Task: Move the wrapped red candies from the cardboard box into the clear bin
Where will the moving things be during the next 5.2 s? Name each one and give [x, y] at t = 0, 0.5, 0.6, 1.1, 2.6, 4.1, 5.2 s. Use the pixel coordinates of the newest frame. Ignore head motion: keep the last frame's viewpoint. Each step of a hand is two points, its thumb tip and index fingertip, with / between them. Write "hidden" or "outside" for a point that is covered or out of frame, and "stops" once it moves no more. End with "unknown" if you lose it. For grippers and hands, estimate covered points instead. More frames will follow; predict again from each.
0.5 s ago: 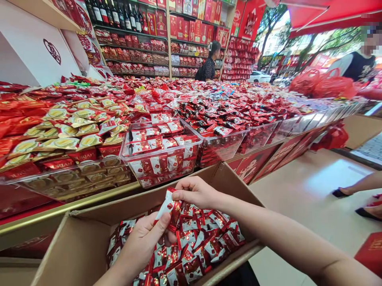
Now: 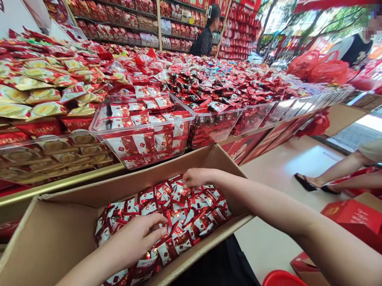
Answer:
red and white wrapped candies: [158, 228] hidden hidden hidden [163, 194] [159, 175] [155, 117]
left hand: [166, 227]/[171, 225] [163, 228]/[169, 222] [162, 227]/[168, 219] [161, 222]/[167, 213] [160, 193]/[163, 196] [149, 194]/[161, 200] [162, 203]/[166, 213]
right hand: [185, 187]/[188, 187] [193, 204]/[197, 195] [187, 194]/[190, 189] [201, 191]/[202, 189] [162, 176]/[171, 184] [163, 159]/[169, 162] [159, 120]/[156, 122]

